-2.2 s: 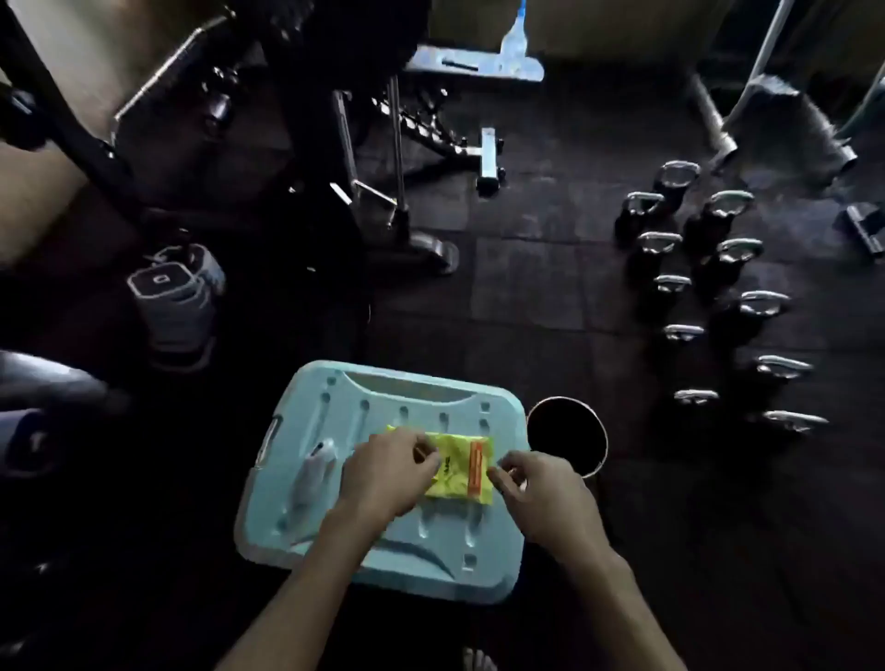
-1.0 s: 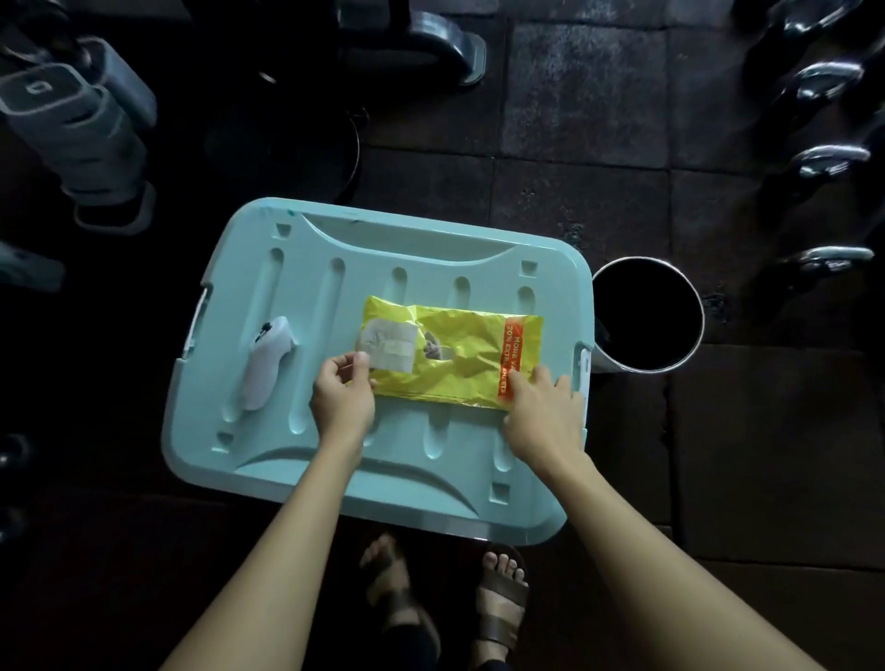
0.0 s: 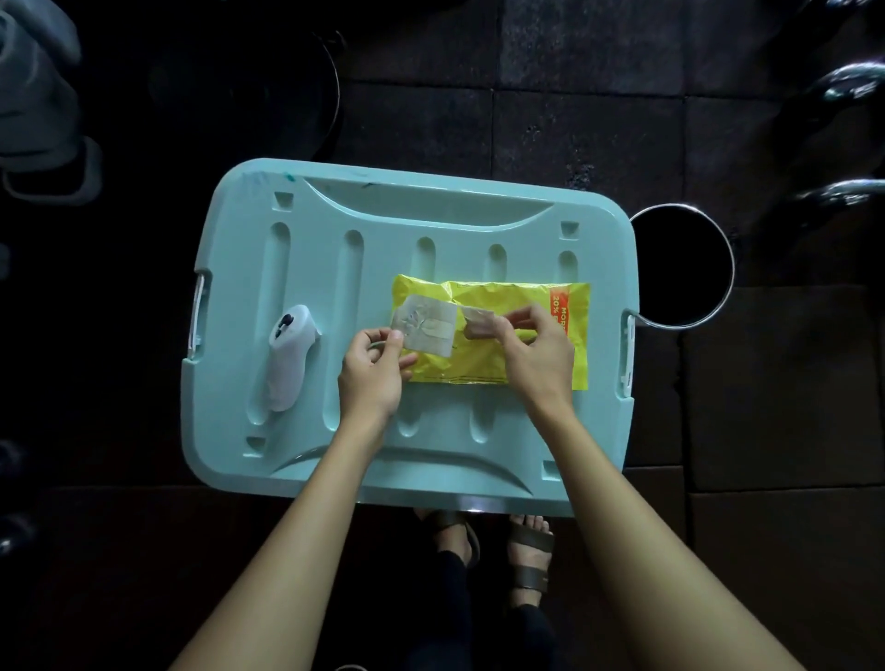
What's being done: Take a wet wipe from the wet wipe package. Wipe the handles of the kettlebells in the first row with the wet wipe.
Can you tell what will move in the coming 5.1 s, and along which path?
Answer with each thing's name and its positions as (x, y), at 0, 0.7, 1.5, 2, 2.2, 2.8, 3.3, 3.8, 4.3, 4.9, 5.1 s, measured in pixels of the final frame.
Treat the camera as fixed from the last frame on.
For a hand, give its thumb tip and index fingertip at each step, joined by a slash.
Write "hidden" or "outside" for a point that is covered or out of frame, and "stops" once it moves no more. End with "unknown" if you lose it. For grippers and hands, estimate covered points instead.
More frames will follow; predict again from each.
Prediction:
yellow wet wipe package: (484, 332) (490, 331) (501, 333) (501, 331) (506, 330) (627, 339) (865, 296) hidden hidden hidden hidden
white wet wipe: (477, 324) (475, 316) (538, 325) (567, 343) (559, 344) (758, 347) outside outside outside (882, 180) (877, 181)
left hand: (392, 331)/(395, 337) (403, 330)/(404, 336) (431, 327)/(429, 335) (508, 365)/(511, 323) (513, 368)/(513, 318) (629, 349)/(618, 331) outside outside outside (859, 194)/(864, 183) (855, 194)/(859, 184)
right hand: (499, 318)/(502, 325) (476, 323)/(482, 307) (566, 318)/(568, 315) (601, 340)/(601, 331) (576, 350)/(586, 330) (766, 364)/(768, 362) outside outside outside outside (880, 189)/(880, 179)

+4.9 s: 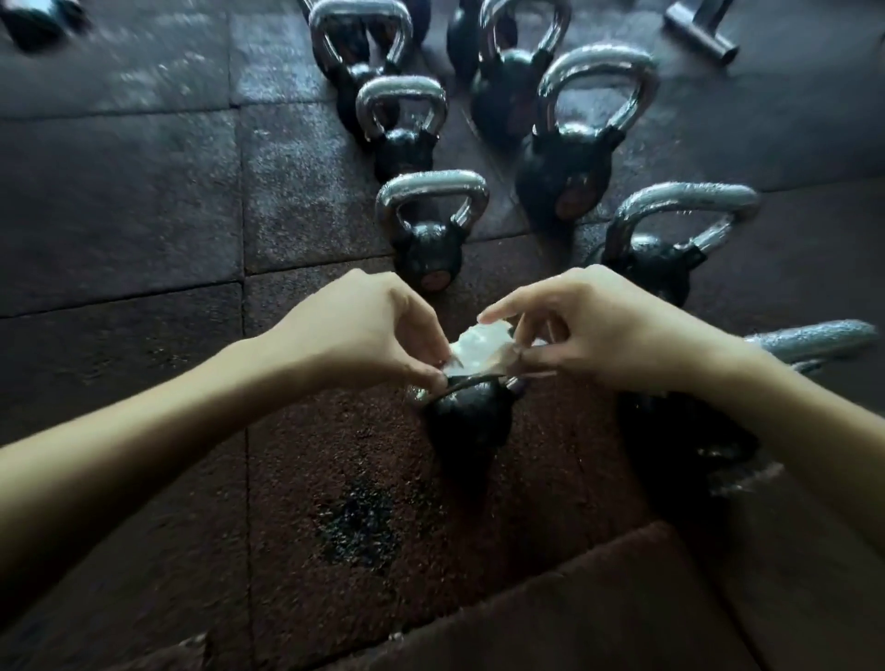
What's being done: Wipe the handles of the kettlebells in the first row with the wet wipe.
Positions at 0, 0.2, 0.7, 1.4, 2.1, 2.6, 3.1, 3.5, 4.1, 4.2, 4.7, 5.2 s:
white wet wipe: (483, 347) (477, 352) (488, 337) (507, 342) (503, 350) (538, 342) (509, 348) (501, 356) (559, 345) (569, 342) (512, 327) (454, 346)
small black kettlebell with chrome handle: (469, 411) (468, 408) (470, 407) (471, 408) (475, 410) (477, 404) (465, 400) (452, 398) (479, 396) (488, 407) (484, 413) (481, 408)
left hand: (451, 388)/(450, 363) (447, 391)/(446, 366) (451, 391)/(446, 366) (458, 385)/(460, 361) (452, 382)/(457, 366) (470, 384)/(477, 353) (431, 388)/(420, 362) (402, 393)/(400, 367) (483, 368)/(473, 341) (498, 374)/(488, 345) (510, 336)/(512, 318) (474, 350)/(472, 332)
right hand: (512, 361)/(482, 327) (493, 364)/(481, 345) (484, 343)/(487, 333) (498, 348)/(495, 343) (498, 352)/(477, 333) (538, 340)/(524, 327) (511, 343)/(504, 331) (500, 350)/(496, 339) (568, 340)/(558, 327) (585, 339)/(566, 327) (527, 340)/(512, 315) (519, 372)/(505, 332)

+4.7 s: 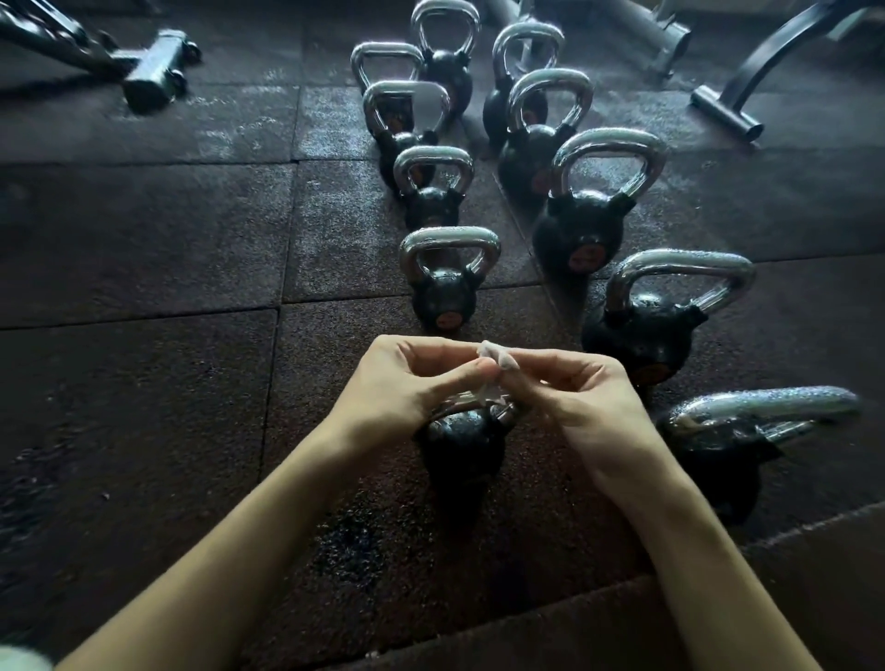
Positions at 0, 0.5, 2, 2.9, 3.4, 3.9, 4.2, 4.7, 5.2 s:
white wet wipe: (494, 365) (446, 378) (427, 369) (453, 355) (482, 429) (457, 420) (487, 398) (545, 363) (444, 360)
small black kettlebell with chrome handle: (463, 439) (463, 435) (463, 404) (466, 404) (461, 401) (466, 397) (469, 396) (477, 397) (444, 419)
left hand: (490, 372)/(495, 357) (463, 384)/(463, 367) (437, 375)/(428, 365) (459, 363)/(454, 353) (486, 445)/(479, 424) (455, 427)/(453, 411) (482, 409)/(487, 392) (509, 371)/(455, 337) (419, 422)/(388, 373)
right hand: (505, 377)/(496, 355) (505, 408)/(495, 370) (478, 393)/(496, 381) (505, 405)/(491, 376) (514, 428)/(490, 377) (507, 432)/(505, 354) (505, 416)/(490, 378) (543, 361)/(551, 350) (445, 357)/(448, 353)

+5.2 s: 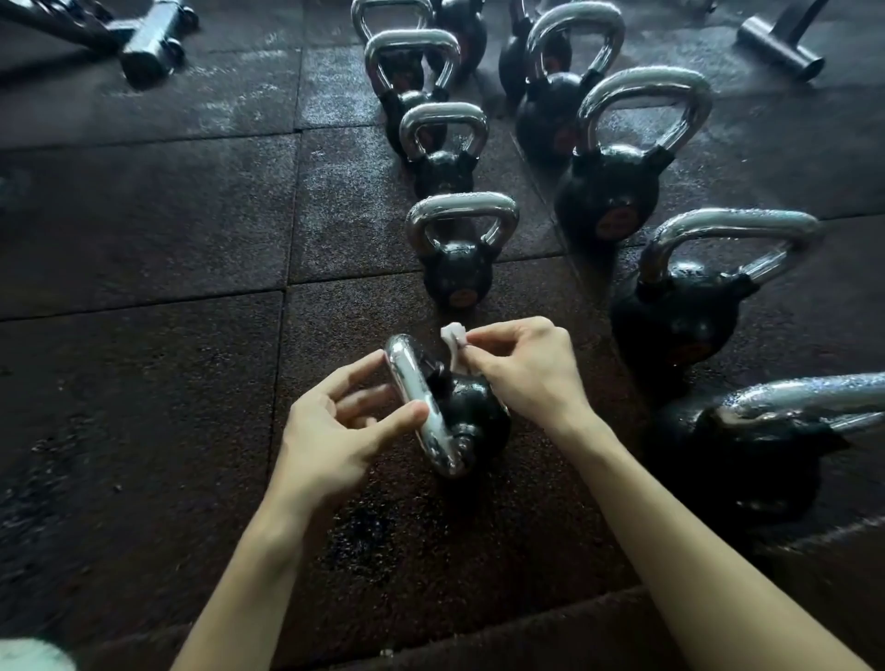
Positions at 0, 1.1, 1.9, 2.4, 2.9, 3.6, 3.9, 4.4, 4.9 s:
white wet wipe: (455, 344) (401, 413) (426, 446) (412, 454) (390, 405) (443, 387) (543, 390) (542, 405) (551, 368)
small black kettlebell with chrome handle: (455, 411) (417, 418) (415, 414) (414, 421) (411, 426) (434, 411) (485, 390) (485, 388) (481, 403)
left hand: (426, 417)/(393, 360) (384, 429)/(361, 368) (377, 426)/(361, 370) (373, 443)/(353, 380) (376, 441)/(353, 379) (417, 420)/(381, 344) (530, 367)/(486, 304) (482, 339)/(490, 310) (464, 362)/(433, 347)
right hand: (456, 341)/(460, 337) (405, 412)/(399, 404) (426, 439)/(439, 460) (413, 450)/(397, 447) (393, 406)/(387, 399) (450, 378)/(448, 378) (547, 384)/(544, 386) (519, 439)/(529, 400) (544, 381)/(536, 363)

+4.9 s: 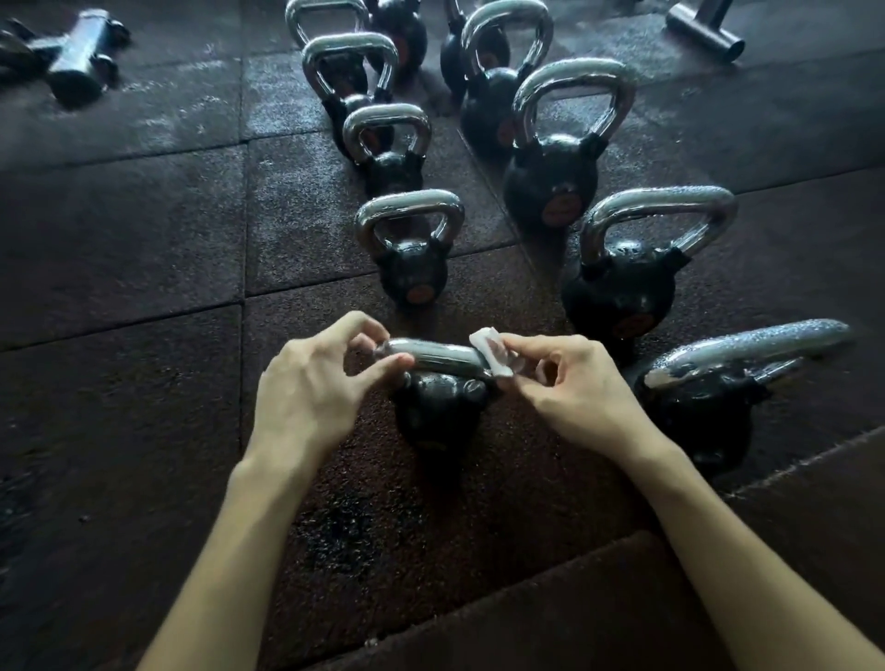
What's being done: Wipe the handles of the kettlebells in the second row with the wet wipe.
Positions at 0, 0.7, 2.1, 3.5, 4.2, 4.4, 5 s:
white wet wipe: (492, 351) (473, 311) (410, 180) (436, 210) (418, 159) (394, 138) (366, 179)
small black kettlebell with chrome handle: (411, 250) (411, 250) (399, 233) (388, 234) (382, 203) (382, 203) (393, 218)
left hand: (413, 354)/(384, 343) (384, 301)/(371, 310) (377, 209)/(367, 199) (344, 210)/(345, 209) (388, 155)/(397, 150) (387, 149)/(396, 144) (376, 182)/(377, 182)
right hand: (489, 365)/(477, 348) (477, 304)/(471, 303) (409, 176)/(410, 177) (435, 201)/(438, 199) (424, 155)/(424, 156) (394, 154)/(399, 149) (437, 203)/(427, 187)

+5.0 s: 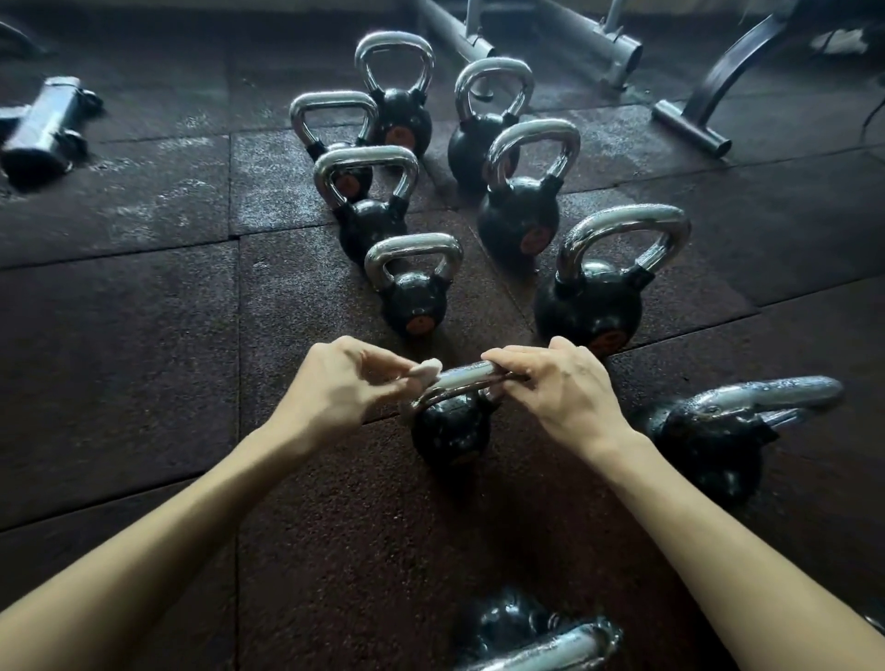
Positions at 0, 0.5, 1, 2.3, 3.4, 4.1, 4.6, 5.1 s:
white wet wipe: (423, 374) (434, 369) (437, 338) (467, 400) (511, 328) (423, 348) (408, 348) (381, 329)
small black kettlebell with chrome handle: (454, 415) (460, 399) (457, 387) (438, 367) (452, 374) (426, 392) (416, 394) (419, 390)
left hand: (438, 380)/(434, 373) (447, 368)/(440, 365) (445, 336)/(444, 334) (466, 413)/(460, 398) (481, 343)/(429, 318) (415, 402)/(389, 358) (399, 411)/(375, 366) (405, 396)/(370, 354)
right hand: (497, 379)/(482, 358) (525, 378)/(520, 359) (491, 399)/(507, 398) (470, 376)/(449, 378) (533, 329)/(530, 329) (432, 363)/(437, 364) (407, 360)/(414, 333) (394, 340)/(393, 325)

